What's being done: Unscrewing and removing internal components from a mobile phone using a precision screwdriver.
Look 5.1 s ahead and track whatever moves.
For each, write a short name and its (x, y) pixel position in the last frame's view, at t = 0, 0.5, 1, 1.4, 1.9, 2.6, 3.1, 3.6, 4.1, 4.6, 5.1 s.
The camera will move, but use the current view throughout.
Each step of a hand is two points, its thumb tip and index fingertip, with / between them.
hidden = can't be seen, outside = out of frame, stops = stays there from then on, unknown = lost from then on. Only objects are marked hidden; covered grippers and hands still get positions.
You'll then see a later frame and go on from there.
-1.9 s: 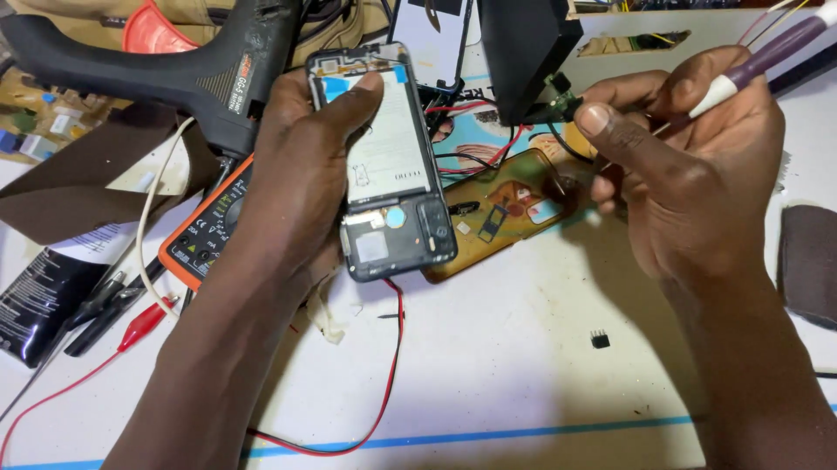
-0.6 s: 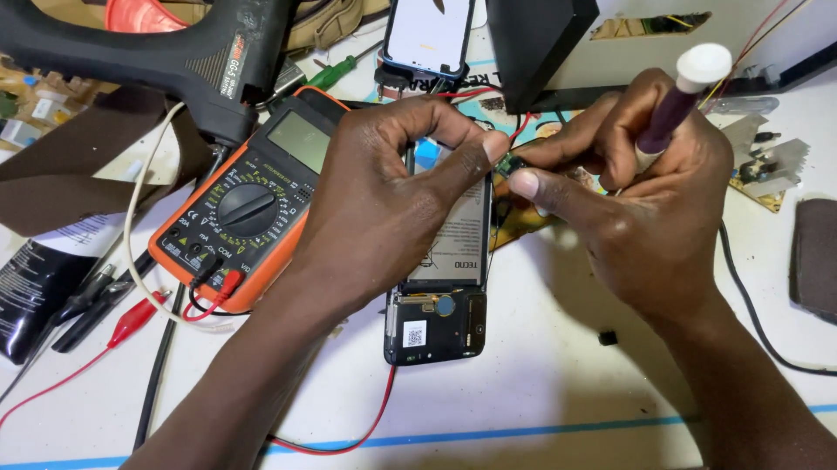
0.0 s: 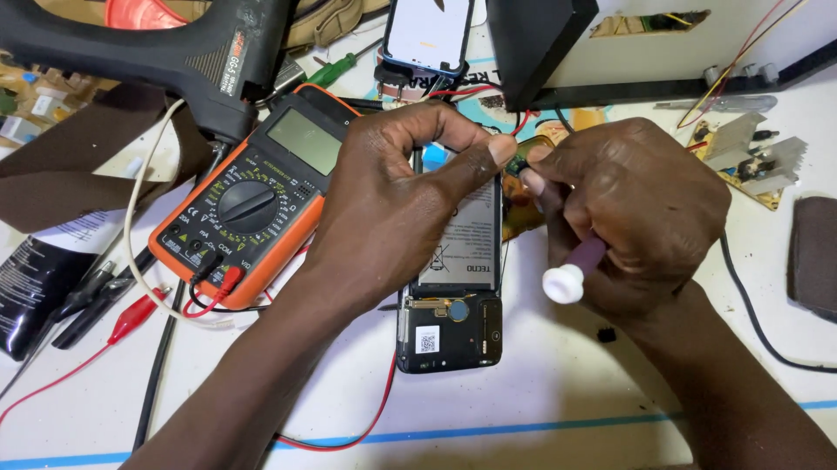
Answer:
opened black phone with exposed battery: (456, 251) (451, 255) (456, 240) (448, 228) (453, 236) (455, 244) (460, 243) (459, 241) (476, 254) (474, 268) (470, 262)
purple precision screwdriver with white cap: (591, 251) (655, 213) (678, 121) (689, 120) (671, 135) (655, 183) (652, 107) (690, 116) (673, 119) (673, 113) (668, 94)
small green circuit board: (517, 163) (525, 160) (524, 147) (524, 135) (518, 145) (510, 158) (539, 164) (528, 160) (536, 148) (533, 155) (542, 160)
left hand: (508, 137)/(486, 174) (514, 135)/(492, 174) (502, 109)/(497, 166) (526, 154)/(506, 142) (528, 136)/(516, 153) (501, 121)/(490, 156) (528, 142)/(523, 159) (511, 137)/(504, 164) (540, 171)/(529, 187) (533, 184)/(519, 202) (539, 181)/(517, 196)
right hand: (534, 165)/(574, 234) (545, 155)/(621, 250) (547, 161)/(641, 161) (543, 151)/(647, 152) (532, 157)/(637, 163) (537, 157)/(637, 217) (548, 144)/(626, 139) (571, 135)/(660, 153) (550, 142)/(640, 152) (547, 152)/(644, 149) (558, 134)/(643, 136)

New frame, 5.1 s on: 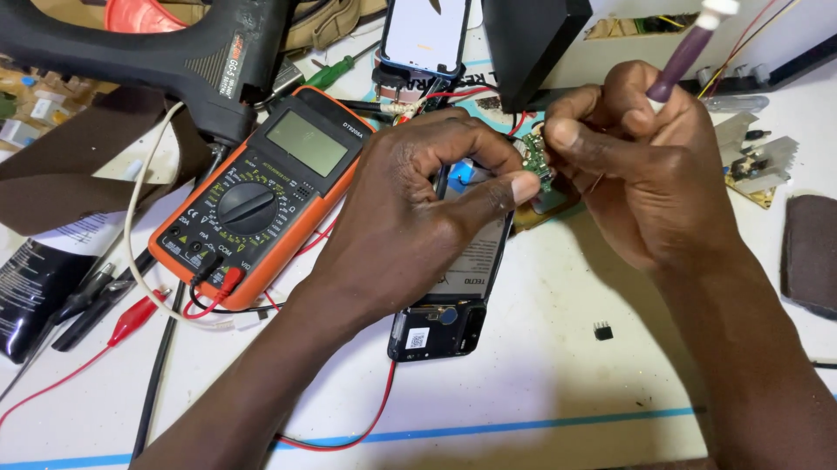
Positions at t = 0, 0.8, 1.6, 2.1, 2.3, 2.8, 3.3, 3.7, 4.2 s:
opened black phone with exposed battery: (468, 258) (461, 225) (379, 72) (358, 28) (365, 16) (395, 8) stops
purple precision screwdriver with white cap: (659, 94) (700, 92) (771, 75) (756, 83) (743, 89) (731, 91) (686, 119) (793, 102) (826, 115)
small green circuit board: (538, 159) (556, 122) (591, 84) (580, 90) (575, 92) (564, 97) (520, 145) (578, 123) (598, 142)
left hand: (535, 180)/(514, 194) (506, 153)/(509, 149) (341, 61)/outside (333, 66)/(278, 18) (353, 53)/outside (407, 59)/outside (399, 82)/outside (553, 165)/(561, 116) (576, 170)/(570, 144)
right hand: (553, 134)/(636, 135) (558, 137)/(665, 126) (608, 107)/(731, 116) (593, 113)/(715, 124) (585, 116)/(705, 131) (578, 118)/(694, 131) (533, 159)/(645, 154) (591, 145)/(732, 133) (609, 167)/(757, 138)

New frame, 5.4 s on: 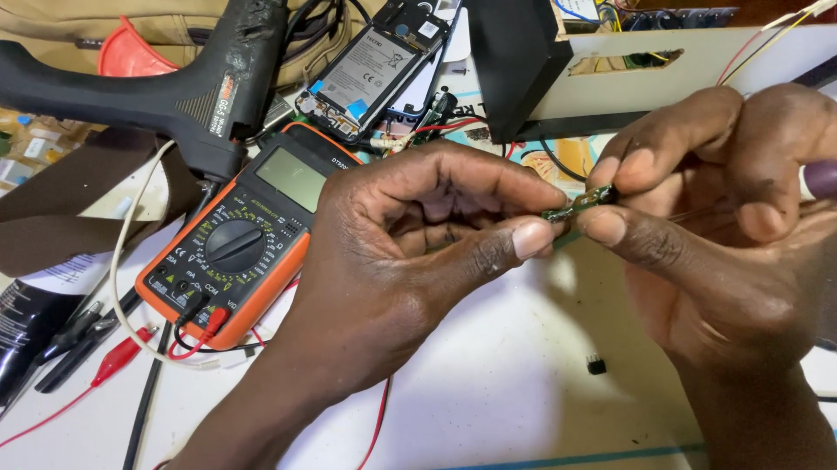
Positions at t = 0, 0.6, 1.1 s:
purple precision screwdriver with white cap: (813, 180) (758, 111) (525, 212)
small green circuit board: (579, 205) (506, 203) hidden
left hand: (547, 235)/(544, 204) (482, 203)/(492, 200) (452, 251)/(472, 251)
right hand: (592, 220)/(739, 207) (640, 117)/(715, 127) (529, 228)/(518, 208)

